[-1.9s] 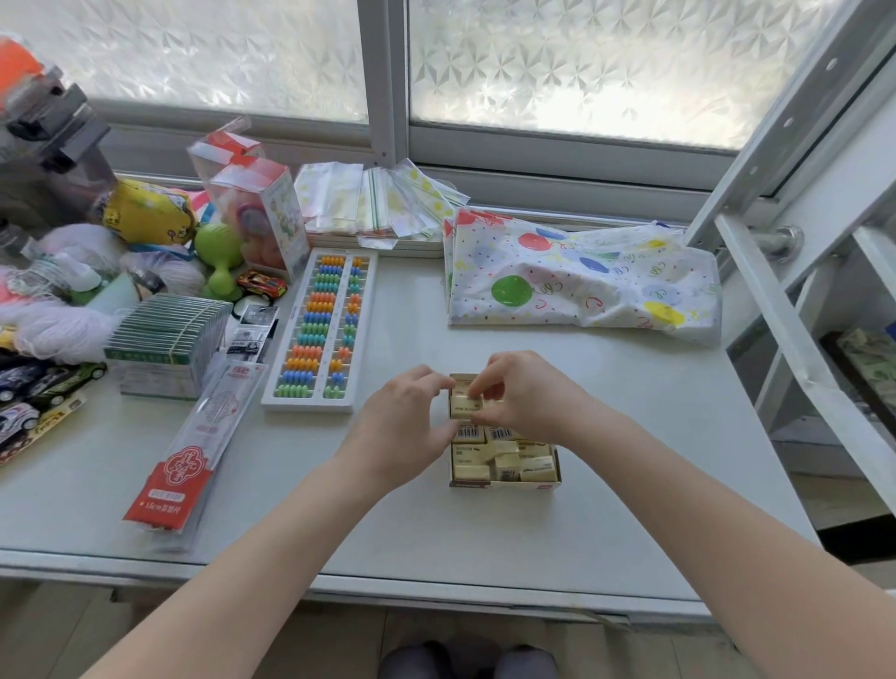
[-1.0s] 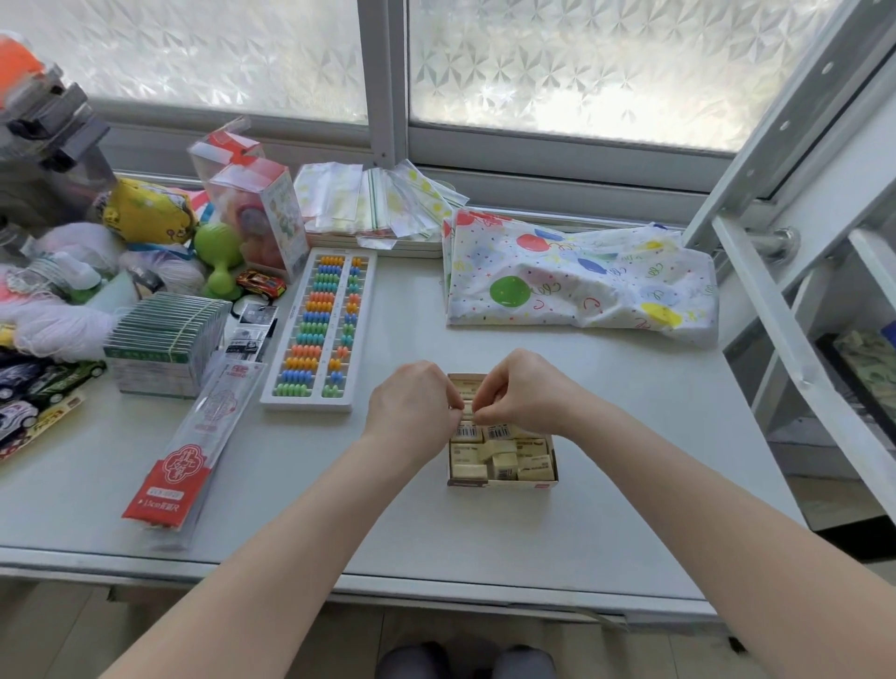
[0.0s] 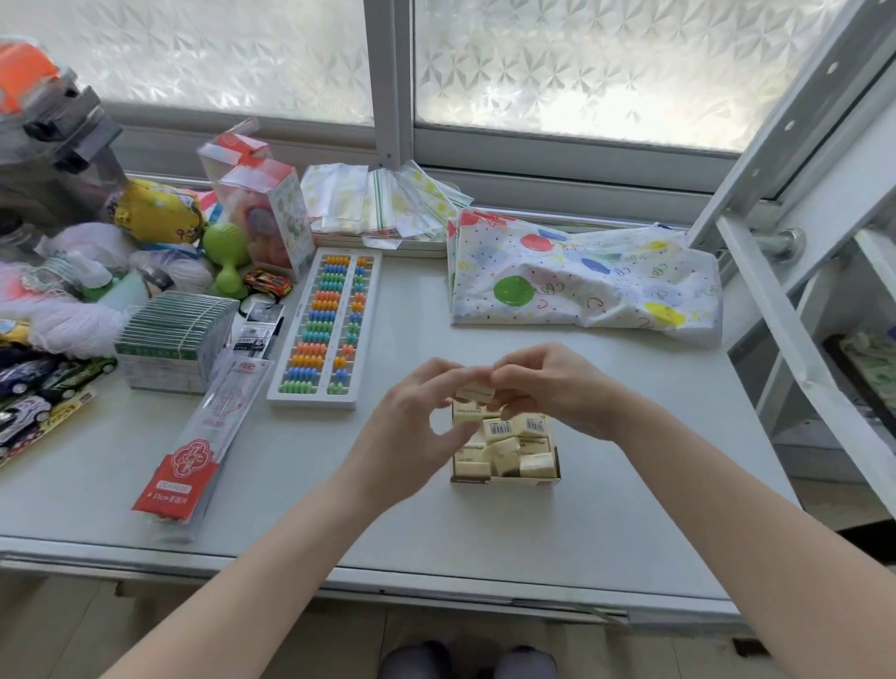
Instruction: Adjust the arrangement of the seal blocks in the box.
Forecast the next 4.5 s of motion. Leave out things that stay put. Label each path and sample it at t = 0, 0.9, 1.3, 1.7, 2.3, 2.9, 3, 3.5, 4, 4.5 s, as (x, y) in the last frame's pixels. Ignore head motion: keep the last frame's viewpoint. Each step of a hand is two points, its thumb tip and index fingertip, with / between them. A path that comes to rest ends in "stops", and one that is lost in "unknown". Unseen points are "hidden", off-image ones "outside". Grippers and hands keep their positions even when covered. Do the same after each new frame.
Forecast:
cream seal block: (475, 393) (483, 391) (486, 393) (466, 423) stops
cream seal block: (498, 428) (498, 428) (498, 428) (498, 429) (497, 429) (520, 380) (520, 384) (507, 387) (504, 405) (493, 412)
left hand: (479, 419)/(492, 363) (491, 405)/(496, 386) (467, 402)/(471, 374) (473, 426)/(471, 405) (484, 421)/(482, 401) (509, 411)/(499, 326) (515, 409)/(513, 331) (506, 389)/(502, 365) (498, 415)/(513, 394) (486, 423)/(483, 400)
right hand: (485, 383)/(478, 394) (482, 412)/(482, 385) (492, 408)/(492, 390) (464, 435)/(467, 422) (504, 427)/(497, 424) (528, 370)/(511, 387) (526, 371)/(509, 395) (522, 392)/(516, 386) (520, 422)/(501, 382) (499, 429)/(487, 413)

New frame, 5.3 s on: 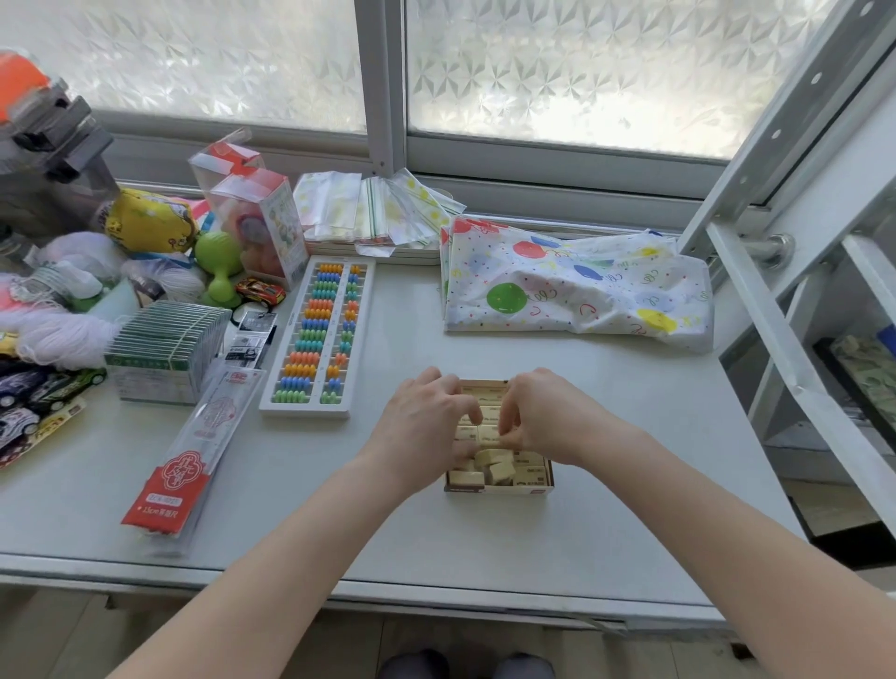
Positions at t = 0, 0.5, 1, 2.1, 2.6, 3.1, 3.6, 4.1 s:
cream seal block: hidden (523, 434) (525, 433) (529, 410) (537, 405) (529, 420) (523, 434) (531, 435)
left hand: (489, 437)/(485, 413) (483, 440)/(499, 375) (483, 438)/(500, 378) (492, 440)/(488, 384) (531, 417)/(542, 371) (524, 433)/(528, 404) (488, 436)/(489, 420) (494, 462)/(496, 439)
right hand: (502, 433)/(497, 433) (523, 434)/(517, 426) (515, 433)/(517, 420) (525, 427)/(532, 408) (549, 402)/(522, 402) (529, 438)/(535, 417) (520, 437)/(523, 437) (522, 447)/(515, 437)

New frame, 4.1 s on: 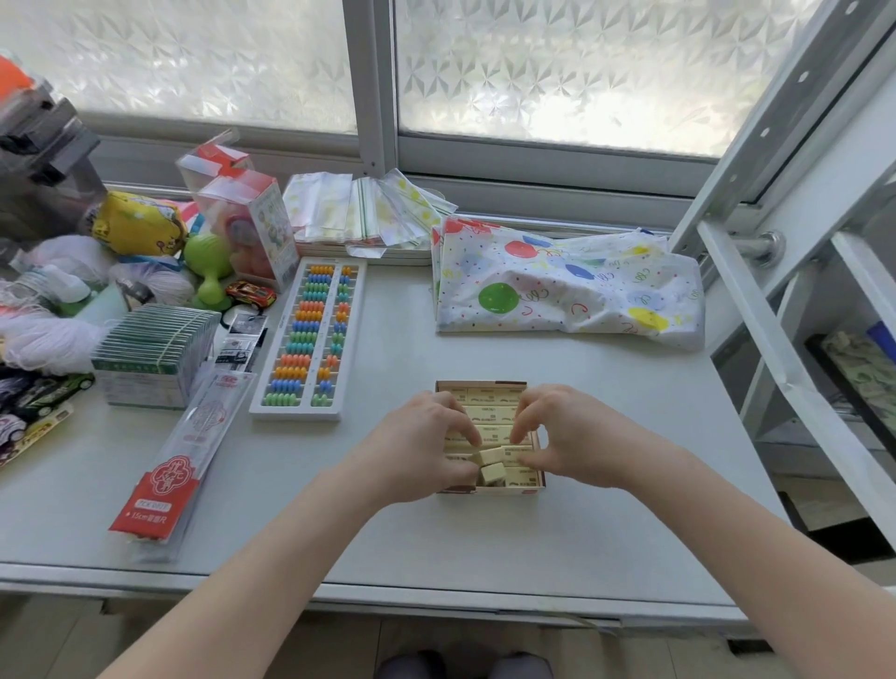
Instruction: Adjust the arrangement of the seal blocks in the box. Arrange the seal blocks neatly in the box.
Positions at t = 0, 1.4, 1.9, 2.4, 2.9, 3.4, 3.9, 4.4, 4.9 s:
cream seal block: (518, 454) (520, 428) (531, 406) (522, 404) (521, 445) (520, 454) (517, 455) (517, 455) hidden
cream seal block: (490, 456) (489, 459) (486, 460) (483, 461) (485, 457) (488, 453) (504, 413) (495, 417) (483, 447)
left hand: (485, 463)/(487, 440) (507, 469)/(481, 451) (537, 416)/(543, 394) (519, 427)/(528, 382) (501, 455)/(498, 412) (492, 446)/(487, 439) (495, 412)/(484, 396) (486, 438)/(486, 395) (476, 452)/(485, 430)
right hand: (513, 448)/(506, 437) (522, 441)/(526, 429) (540, 402)/(522, 397) (532, 418)/(521, 392) (525, 461)/(520, 443) (513, 456)/(507, 449) (501, 423)/(496, 411) (499, 436)/(502, 409) (489, 458)/(485, 444)

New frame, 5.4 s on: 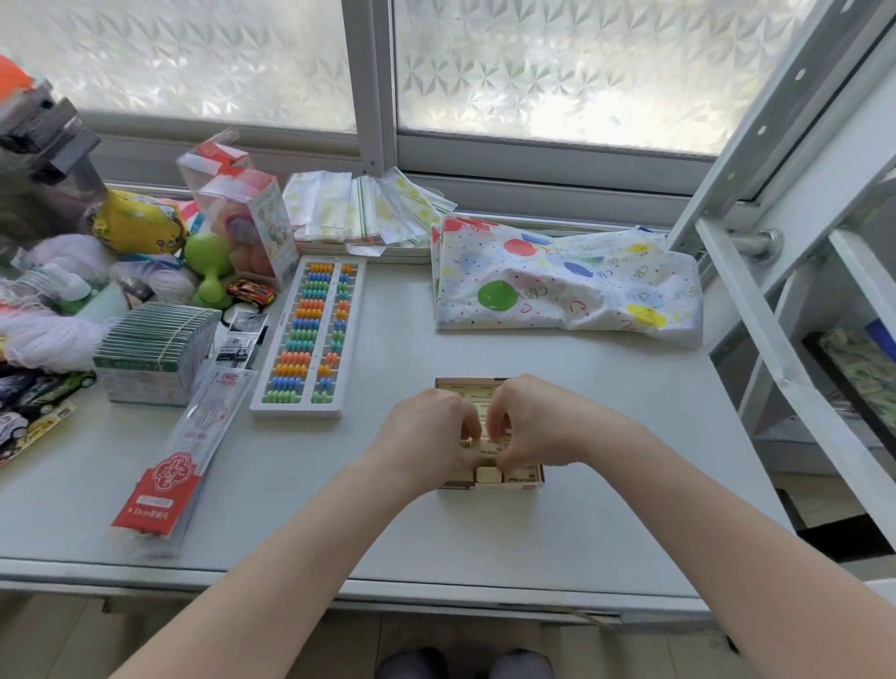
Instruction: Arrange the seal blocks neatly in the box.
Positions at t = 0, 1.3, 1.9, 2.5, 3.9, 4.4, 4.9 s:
cream seal block: hidden (451, 453) (449, 455) (460, 411) (453, 452) stops
left hand: (488, 447)/(482, 431) (462, 459)/(463, 436) (461, 463)/(458, 434) (458, 426)/(443, 385) (456, 435)/(453, 435) (452, 443)/(458, 445) (455, 449)/(460, 447)
right hand: (498, 466)/(493, 444) (448, 464)/(446, 453) (453, 469)/(468, 455) (458, 431)/(471, 415) (449, 451)/(456, 449) (464, 466)/(458, 466) (447, 476)/(451, 476)

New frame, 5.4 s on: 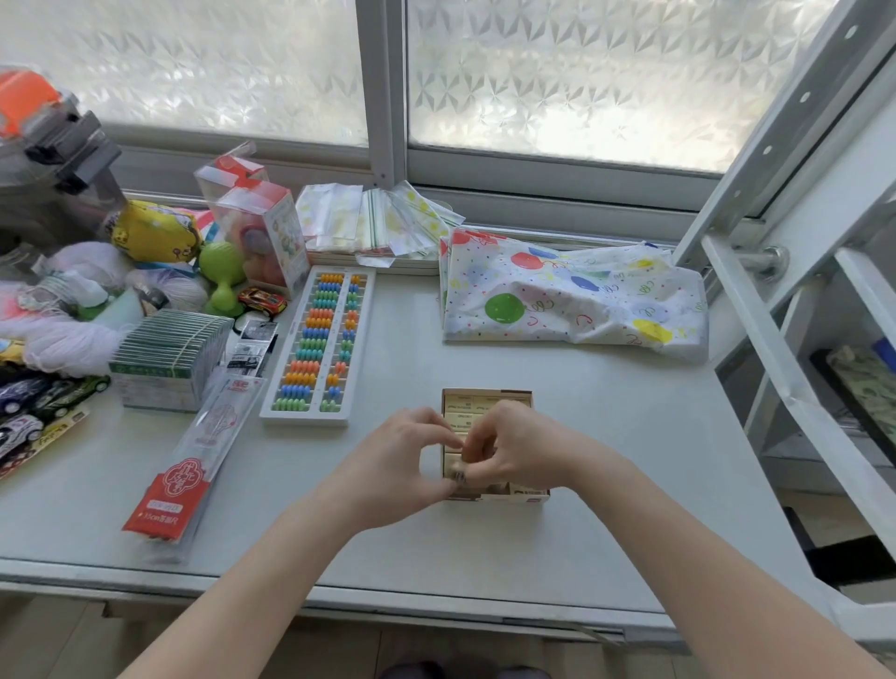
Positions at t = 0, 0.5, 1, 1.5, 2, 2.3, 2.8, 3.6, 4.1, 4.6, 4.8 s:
cream seal block: (459, 473) (465, 408) (464, 422) (464, 452) (464, 479) stops
cream seal block: (495, 486) (495, 486) (495, 486) (495, 486) (495, 486) (495, 486) (495, 486) (500, 439) (504, 460) (501, 479) (492, 481)
left hand: (465, 476)/(472, 439) (479, 431)/(462, 380) (462, 451)/(469, 411) (463, 470)/(477, 436) (469, 479)/(466, 457) (472, 477)/(467, 459) (475, 472)/(466, 466) (470, 459)/(478, 430) (509, 484)/(508, 444) (456, 468)/(480, 455) (476, 471)/(488, 469)
right hand: (459, 477)/(470, 484) (477, 411)/(463, 416) (477, 457)/(483, 404) (480, 465)/(468, 451) (475, 490)/(473, 480) (467, 486)/(463, 479) (462, 477)/(461, 477) (504, 430)/(501, 429) (522, 487)/(517, 460) (516, 491)/(510, 478) (504, 490)/(503, 484)

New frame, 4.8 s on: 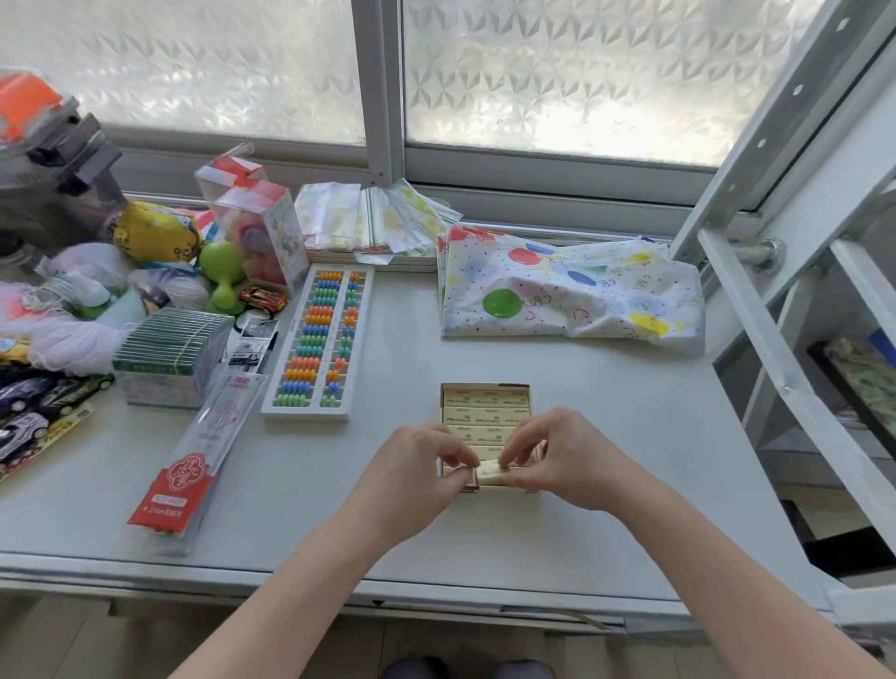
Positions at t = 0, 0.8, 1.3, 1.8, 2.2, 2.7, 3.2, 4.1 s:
left hand: (475, 463)/(486, 460) (449, 454)/(480, 447) (513, 459)/(504, 451) (506, 454)/(496, 449) (518, 456)/(494, 455) (514, 458)/(494, 451) (499, 468)/(493, 449) (454, 431)/(456, 399)
right hand: (502, 481)/(501, 474) (505, 472)/(498, 464) (533, 450)/(530, 444) (500, 480)/(538, 464) (503, 477)/(525, 448) (509, 479)/(531, 451) (505, 483)/(532, 454) (526, 469)/(529, 451)

